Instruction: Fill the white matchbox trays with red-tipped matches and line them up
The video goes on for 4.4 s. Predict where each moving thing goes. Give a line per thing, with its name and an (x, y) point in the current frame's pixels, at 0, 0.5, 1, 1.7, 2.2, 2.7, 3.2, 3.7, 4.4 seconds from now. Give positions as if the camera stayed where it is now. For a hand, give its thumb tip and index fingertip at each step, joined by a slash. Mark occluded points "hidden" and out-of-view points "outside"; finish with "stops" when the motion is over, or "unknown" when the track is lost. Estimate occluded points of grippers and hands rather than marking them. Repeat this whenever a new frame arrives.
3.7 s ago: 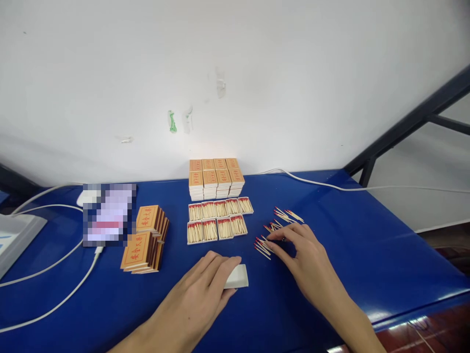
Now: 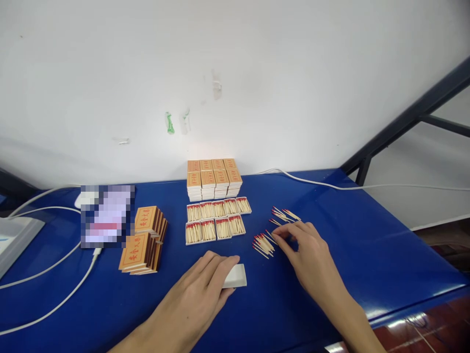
right hand: (275, 231)/(274, 237) (274, 225)/(274, 233) (282, 213)/(281, 219) (286, 214)/(285, 220) (280, 221)/(279, 226) (276, 222)/(276, 231) (286, 212)/(285, 220) (279, 218)/(278, 225) (276, 211)/(276, 218)

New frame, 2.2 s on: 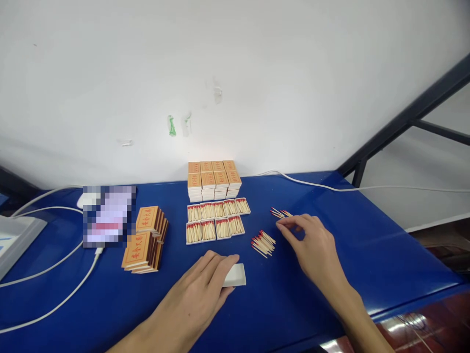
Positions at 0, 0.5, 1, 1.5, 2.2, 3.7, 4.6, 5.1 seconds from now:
right hand: (279, 222)/(277, 227) (275, 223)/(275, 232) (285, 213)/(284, 221) (278, 219)/(277, 226) (274, 212)/(275, 219) (290, 211)/(288, 216) stops

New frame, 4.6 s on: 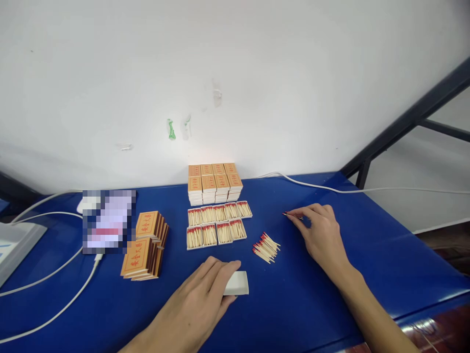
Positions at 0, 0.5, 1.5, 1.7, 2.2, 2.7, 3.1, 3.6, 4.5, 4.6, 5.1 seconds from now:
bunch of red-tipped matches: (267, 248) (267, 248) (267, 248) (267, 248) (267, 248) (267, 248) (263, 255) (264, 256) (252, 280) (245, 281) (231, 285)
right hand: (291, 211)/(288, 215) (290, 213)/(288, 217) (268, 226)/(273, 235) (266, 223)/(268, 233) (292, 209)/(292, 212) (273, 235)/(273, 244) (263, 252)/(271, 235) (260, 252)/(261, 252) (257, 275)/(252, 278) (252, 277)/(243, 282) (244, 287)/(233, 285)

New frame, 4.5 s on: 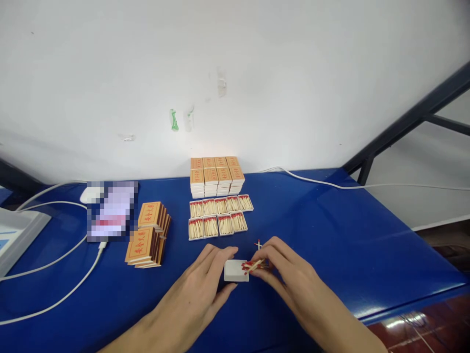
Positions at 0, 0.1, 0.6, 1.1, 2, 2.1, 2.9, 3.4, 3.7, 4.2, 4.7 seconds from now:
bunch of red-tipped matches: (253, 266) (246, 267) (236, 270) stops
pair of red-tipped matches: (258, 244) (258, 244) (258, 244) (258, 244) (258, 244) (258, 244) (258, 244) (258, 244) (260, 247) (260, 248) (248, 263)
left hand: (230, 282)/(242, 253) (230, 282)/(241, 253) (229, 284)/(241, 257) (227, 273)/(229, 273) (229, 283)/(241, 254) (230, 283)/(242, 257) (229, 271)/(219, 274) (235, 281)/(225, 289) (232, 286)/(234, 263) stops
right hand: (257, 264)/(252, 267) (252, 266)/(243, 271) (244, 275)/(233, 274) (246, 272)/(243, 274) (248, 285)/(245, 278) (247, 284)/(244, 280) (254, 271)/(252, 272) (270, 249)/(261, 242) (257, 248)/(267, 252) (266, 247)/(268, 248) (258, 261)/(255, 267)

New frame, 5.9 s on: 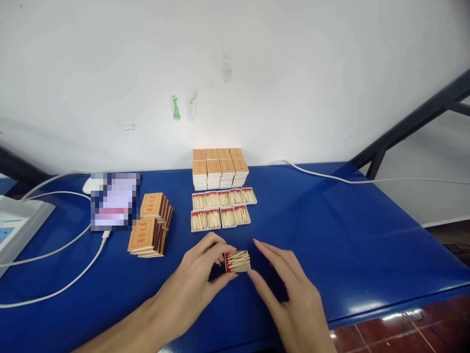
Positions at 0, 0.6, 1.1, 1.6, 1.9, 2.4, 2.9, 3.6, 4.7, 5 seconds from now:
white matchbox tray: (238, 262) (238, 262) (237, 266) (240, 261) (240, 260) (269, 225) (255, 216) (251, 214) (251, 220) (252, 222)
bunch of red-tipped matches: (239, 261) (237, 262) (237, 265) (240, 261) (240, 260) (269, 225) (255, 216) (251, 214) (251, 220) (252, 222)
left hand: (231, 271)/(240, 255) (232, 270)/(242, 253) (220, 259)/(237, 238) (227, 263)/(238, 263) (235, 276)/(244, 272) (229, 262)/(237, 260) (205, 283)/(213, 266) (237, 231)/(227, 199) (178, 254)/(172, 225) (153, 234)/(124, 223)
right hand: (250, 271)/(249, 245) (246, 288)/(248, 250) (236, 279)/(235, 244) (243, 272)/(239, 250) (241, 272)/(239, 252) (271, 232)/(266, 214) (259, 220)/(255, 200) (240, 224)/(242, 186) (265, 221)/(261, 208) (257, 217)/(260, 212)

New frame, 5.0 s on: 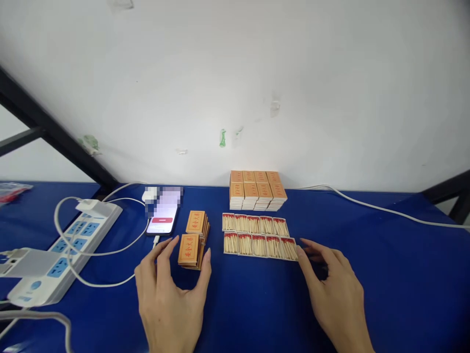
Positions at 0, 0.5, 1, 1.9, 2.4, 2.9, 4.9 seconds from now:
white matchbox tray: (289, 249) (293, 255) (306, 272) (279, 331) (271, 345) hidden hidden
orange matchbox sleeve: (189, 248) (198, 269) (250, 299) (253, 326) (261, 319) hidden (312, 221)
bunch of red-tipped matches: (289, 249) (293, 255) (306, 271) (280, 330) hidden hidden hidden
left hand: (200, 247)/(179, 234) (194, 275)/(188, 261) (247, 306)/(246, 279) (250, 341)/(248, 304) (251, 313)/(253, 296) unknown
right hand: (297, 246)/(299, 240) (302, 253)/(298, 252) (305, 278)/(309, 264) (287, 345)/(277, 319) outside/(267, 299) (263, 338)/(265, 284) (312, 228)/(306, 214)

